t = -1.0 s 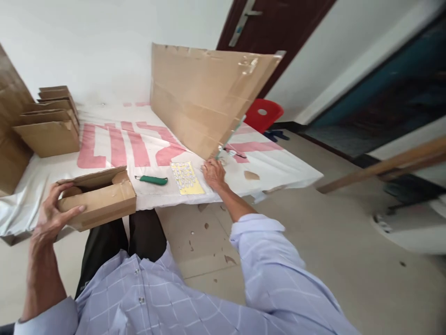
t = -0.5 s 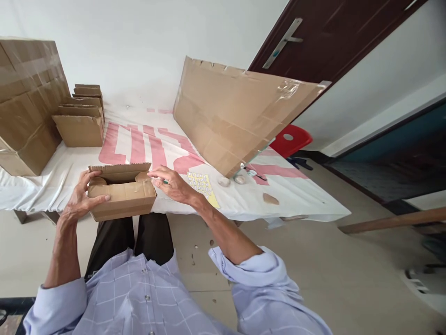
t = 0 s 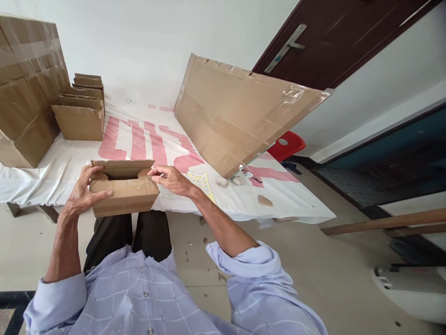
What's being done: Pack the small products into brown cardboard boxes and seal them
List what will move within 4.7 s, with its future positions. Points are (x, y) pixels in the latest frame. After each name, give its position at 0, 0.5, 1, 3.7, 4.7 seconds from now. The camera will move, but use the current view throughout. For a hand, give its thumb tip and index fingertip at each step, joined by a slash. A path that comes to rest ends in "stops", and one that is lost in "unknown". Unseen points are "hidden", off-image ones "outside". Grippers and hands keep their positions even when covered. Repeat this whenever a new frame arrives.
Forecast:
small brown cardboard box: (124, 188) (123, 188) (120, 183) (117, 182) (120, 189)
left hand: (113, 190)/(105, 169) (114, 187)/(105, 168) (113, 181)/(102, 164) (110, 180)/(103, 163) (107, 209)/(99, 171)
right hand: (151, 178)/(148, 179) (152, 179)/(150, 187) (196, 171)/(192, 172) (221, 177)/(222, 172) (132, 189)/(130, 183)

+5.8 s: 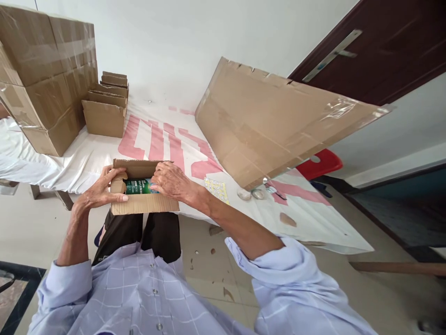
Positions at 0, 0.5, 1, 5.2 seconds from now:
small brown cardboard box: (144, 188) (144, 191) (143, 188) (140, 164)
green canister: (139, 187) hidden hidden (129, 63)
left hand: (129, 197)/(128, 171) (127, 208)/(121, 167) (126, 210)/(113, 163) (95, 44)/(100, 56)

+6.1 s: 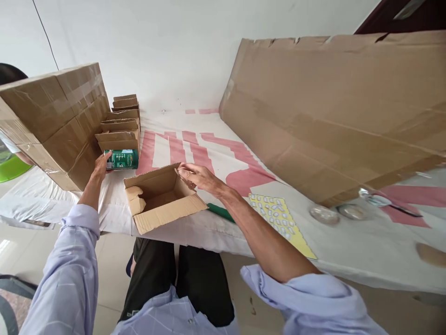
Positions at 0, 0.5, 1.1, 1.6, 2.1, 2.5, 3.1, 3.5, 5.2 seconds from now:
small brown cardboard box: (163, 198) (159, 200) (130, 186) (120, 176) (120, 171) (121, 160) (126, 148) (127, 145) (135, 162)
left hand: (113, 151)/(112, 155) (114, 154)/(110, 154) (93, 209)/(92, 207) (124, 195)/(122, 200) (130, 194)/(126, 199) (128, 181)/(123, 188) (129, 169)/(124, 177) (129, 167)/(125, 174) (129, 178)/(123, 178)
right hand: (177, 171)/(175, 170) (177, 220)/(177, 187) (148, 198)/(149, 183) (140, 202)/(142, 183) (141, 207)/(139, 187) (146, 211)/(141, 198) (148, 213)/(144, 207) (148, 213)/(145, 209) (207, 214)/(201, 205)

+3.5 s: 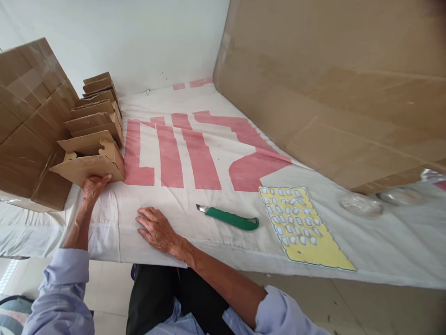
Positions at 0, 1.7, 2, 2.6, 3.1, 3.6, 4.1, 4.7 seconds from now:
small brown cardboard box: (91, 160) (81, 209) stops
green utility knife: (229, 219) (229, 219) (218, 207) (211, 239) (207, 237) (213, 205) (229, 208) (229, 208)
left hand: (110, 175)/(107, 185) (109, 192)/(102, 194) (134, 211)/(129, 208) (194, 219)/(184, 219) (185, 215)/(180, 219) (182, 216)/(178, 214) (209, 239)/(211, 231) (271, 274)/(292, 257)
right hand: (139, 230)/(135, 224) (207, 225)/(199, 214) (222, 214)/(219, 205) (213, 237)/(206, 224) (209, 239)/(202, 227) (215, 214)/(214, 206) (302, 232)/(292, 219) (315, 230)/(302, 218)

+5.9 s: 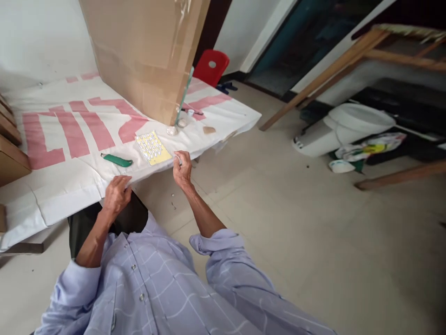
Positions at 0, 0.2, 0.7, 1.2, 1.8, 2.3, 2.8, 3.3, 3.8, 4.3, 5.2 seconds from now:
green utility knife: (117, 160) (117, 160) (117, 160) (117, 160) (117, 162) (119, 170) (118, 172) (116, 170) (116, 171) (115, 170) (125, 172)
small brown cardboard box: hidden hidden hidden hidden outside outside outside (17, 222) (55, 209) (61, 208) (90, 193)
left hand: (130, 186)/(134, 180) (113, 194)/(116, 192) (104, 201)/(107, 200) (98, 207)/(102, 205) (85, 218)/(91, 212) (79, 231)/(86, 222) outside outside (3, 231)/outside (15, 237)/outside (63, 240)/(35, 214)
right hand: (178, 158)/(172, 155) (195, 169)/(190, 166) (169, 200)/(166, 201) (116, 229)/(114, 232) (111, 176)/(105, 176) (121, 176)/(118, 170) (121, 177)/(117, 173) (120, 176)/(117, 171) (119, 176)/(115, 172) (119, 175)/(114, 171) (122, 177)/(119, 173)

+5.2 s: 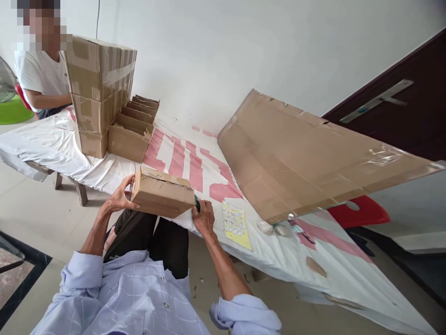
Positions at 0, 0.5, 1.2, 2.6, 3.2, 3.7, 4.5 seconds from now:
small brown cardboard box: (163, 193) (174, 192) (176, 192) (161, 194) (163, 195) (161, 195) (159, 193)
left hand: (140, 207)/(137, 175) (159, 209)/(148, 177) (167, 209)/(155, 178) (144, 205)/(140, 174) (148, 196)/(142, 180) (152, 197)/(149, 182) (149, 201)/(148, 184)
right hand: (195, 207)/(194, 201) (195, 209)/(194, 205) (195, 207)/(194, 203) (205, 192)/(198, 187) (194, 198)/(195, 189) (193, 200)/(195, 190) (191, 201)/(194, 190)

